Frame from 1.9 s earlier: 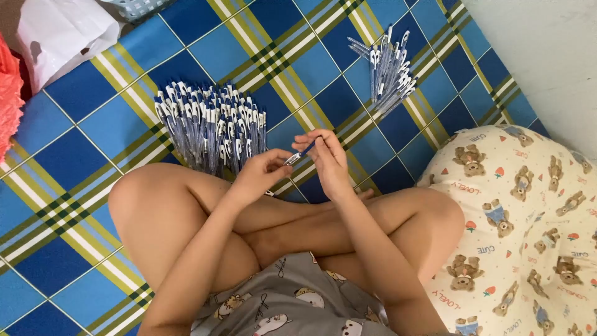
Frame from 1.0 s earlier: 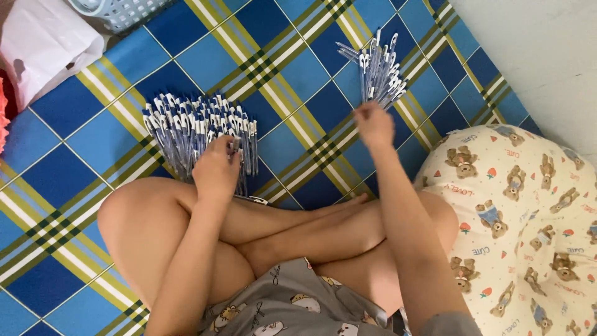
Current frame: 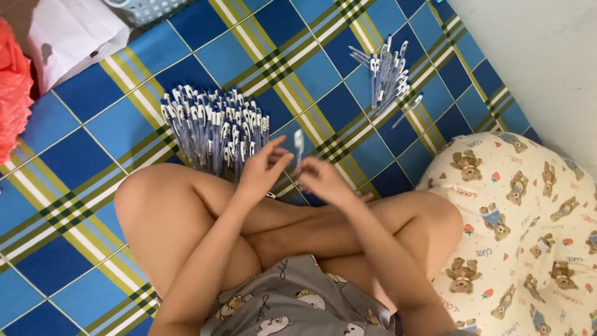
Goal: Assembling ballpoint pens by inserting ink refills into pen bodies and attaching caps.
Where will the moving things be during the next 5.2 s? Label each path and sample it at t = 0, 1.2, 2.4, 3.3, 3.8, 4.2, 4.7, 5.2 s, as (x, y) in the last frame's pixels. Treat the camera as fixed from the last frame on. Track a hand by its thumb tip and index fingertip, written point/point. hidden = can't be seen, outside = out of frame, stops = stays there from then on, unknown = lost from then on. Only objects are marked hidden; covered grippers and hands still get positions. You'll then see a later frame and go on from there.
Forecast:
clear pen with white clip: (298, 152) (286, 156) (267, 172) (279, 161) (282, 164) (283, 165) (293, 175) (285, 165)
ink refill with blue cap: hidden (321, 152) (318, 150) (322, 143) (316, 145) (319, 151) (309, 158) hidden
left hand: (292, 155)/(286, 137) (294, 159)/(296, 151) (270, 154)/(279, 152) (283, 169)/(285, 154) (287, 172)/(289, 157) (288, 172)/(291, 157) (299, 180)/(301, 165) (285, 172)/(291, 160)
right hand: (301, 177)/(297, 171) (323, 141)/(318, 142) (327, 135)/(321, 143) (341, 128)/(332, 134) (325, 131)/(319, 136) (328, 137)/(314, 131) (317, 142)/(306, 138) (302, 156)/(304, 157)

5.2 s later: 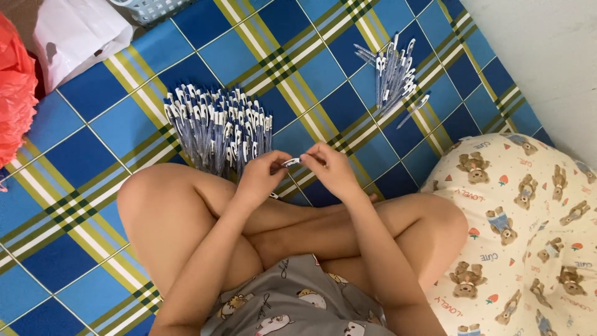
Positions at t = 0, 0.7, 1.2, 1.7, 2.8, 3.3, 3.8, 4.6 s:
clear pen with white clip: (287, 164) (228, 139) hidden hidden hidden hidden hidden hidden
clear pen with white clip: (414, 110) (414, 107) (384, 115) (292, 158) (292, 164) (292, 152) (273, 136) (279, 170)
ink refill with blue cap: hidden hidden hidden hidden (335, 146) (308, 159) (307, 147) (317, 152)
left hand: (287, 171)/(294, 159) (236, 145)/(226, 130) (270, 150)/(268, 134) (293, 159)/(293, 152) (297, 164)/(300, 158) (292, 149)/(295, 147) (270, 134)/(277, 133) (277, 153)/(290, 151)
right hand: (304, 156)/(306, 156) (393, 114)/(401, 118) (377, 112)/(382, 108) (292, 178)/(293, 174) (350, 130)/(341, 129) (309, 143)/(301, 153) (314, 145)/(310, 143) (317, 141)/(313, 150)

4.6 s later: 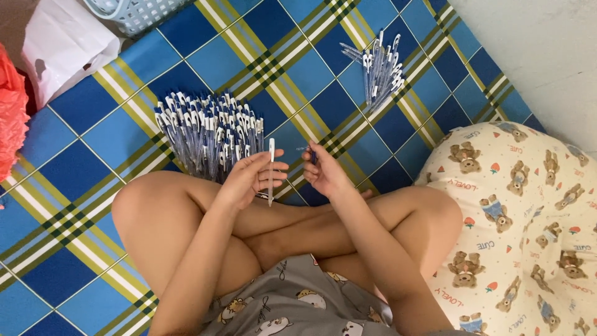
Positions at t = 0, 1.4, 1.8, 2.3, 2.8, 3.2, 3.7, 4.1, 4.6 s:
clear pen with white clip: (271, 171) (285, 169) (288, 169) (281, 168) (282, 171) (226, 139) hidden hidden hidden
small bunch of clear pens: (381, 72) (381, 72) (381, 72) (381, 72) (381, 72) (381, 72) (382, 68) (352, 66) (341, 87)
left hand: (270, 156)/(283, 153) (290, 174)/(291, 163) (291, 175)/(291, 164) (281, 173)/(285, 164) (281, 172)/(286, 167) (233, 146)/(221, 128) (273, 143)/(274, 124) (291, 162)/(290, 149) (294, 164)/(291, 150)
right hand: (309, 141)/(307, 150) (314, 139)/(305, 131) (305, 143)/(296, 139) (301, 151)/(306, 175) (288, 159)/(298, 179) (349, 90)/(361, 82) (366, 58)/(398, 46) (341, 85)/(354, 59) (340, 97)/(341, 81)

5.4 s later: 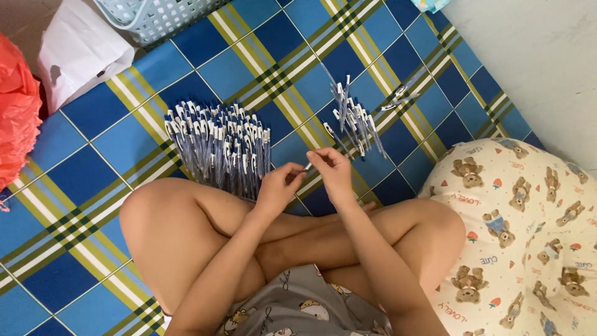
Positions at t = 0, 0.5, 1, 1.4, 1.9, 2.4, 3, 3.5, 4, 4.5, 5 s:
clear pen with white clip: (300, 174) (299, 176) (296, 178) (294, 181) (297, 190) (293, 187) (288, 168) (277, 147) (255, 147) (265, 168) (269, 158)
ink refill with blue cap: hidden hidden hidden hidden (321, 149) (326, 149) (328, 155) (305, 158) (306, 145) (310, 151) (320, 144)
left hand: (302, 175)/(305, 169) (298, 172)/(304, 172) (298, 173)/(302, 173) (296, 174)/(302, 175) (300, 180)/(306, 184) (301, 184)/(301, 180) (291, 173)/(291, 165) (273, 146)/(277, 145) (258, 150)/(260, 143) (259, 153)/(272, 150) (276, 161)/(275, 150)
right hand: (308, 152)/(309, 153) (309, 150)/(311, 155) (303, 148)/(306, 155) (305, 146)/(301, 154) (332, 133)/(326, 138) (339, 130)/(337, 134) (334, 140)/(326, 144) (305, 149)/(296, 149) (321, 141)/(315, 141) (319, 143)/(313, 141) (341, 132)/(335, 127)

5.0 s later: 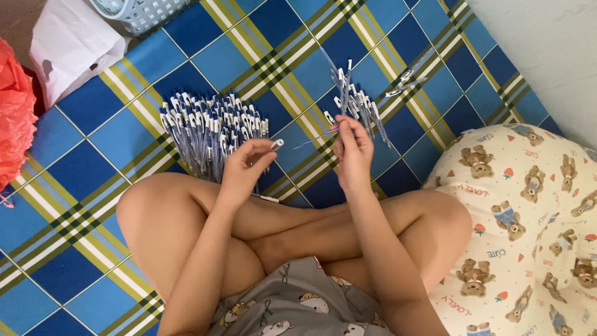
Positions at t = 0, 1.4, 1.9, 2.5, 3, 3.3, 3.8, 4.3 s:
clear pen with white clip: (269, 151) (285, 160) (284, 165) (218, 142) hidden hidden hidden hidden
clear pen with white clip: (332, 122) (332, 122) (332, 122) (336, 128) (273, 161) (284, 173) (284, 165) (279, 162)
ink refill with blue cap: (322, 136) (302, 147) hidden hidden hidden hidden hidden hidden
ink refill with blue cap: hidden hidden hidden hidden hidden hidden (304, 146) (324, 138)
left hand: (276, 155)/(274, 143) (286, 164)/(290, 156) (281, 166)/(285, 162) (228, 148)/(212, 136) (284, 156)/(286, 154) (297, 175)/(293, 163) (291, 165)/(298, 159) (284, 163)/(292, 157)
right hand: (344, 123)/(338, 118) (309, 138)/(298, 133) (297, 150)/(306, 168) (341, 135)/(343, 136) (290, 166)/(288, 164) (297, 148)/(297, 148) (306, 141)/(299, 143) (348, 122)/(339, 125)

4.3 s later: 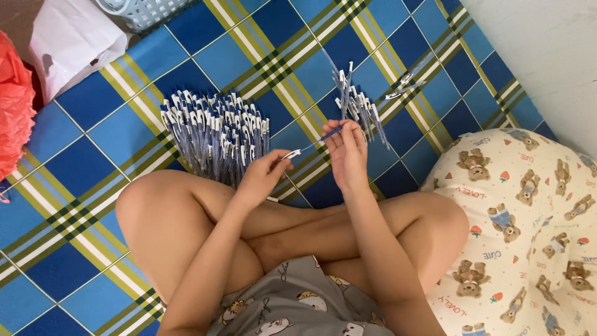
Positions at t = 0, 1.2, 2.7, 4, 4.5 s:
clear pen with white clip: (284, 160) (287, 139) (283, 156) (288, 157) (298, 165)
ink refill with blue cap: (326, 137) (313, 152) (327, 135) (307, 150) (319, 156)
left hand: (286, 162)/(294, 155) (280, 140)/(290, 137) (281, 167)/(291, 147) (289, 166)/(296, 153) (298, 172)/(307, 161)
right hand: (350, 122)/(341, 125) (311, 140)/(301, 143) (337, 122)/(330, 135) (311, 140)/(308, 151) (317, 158)/(315, 160)

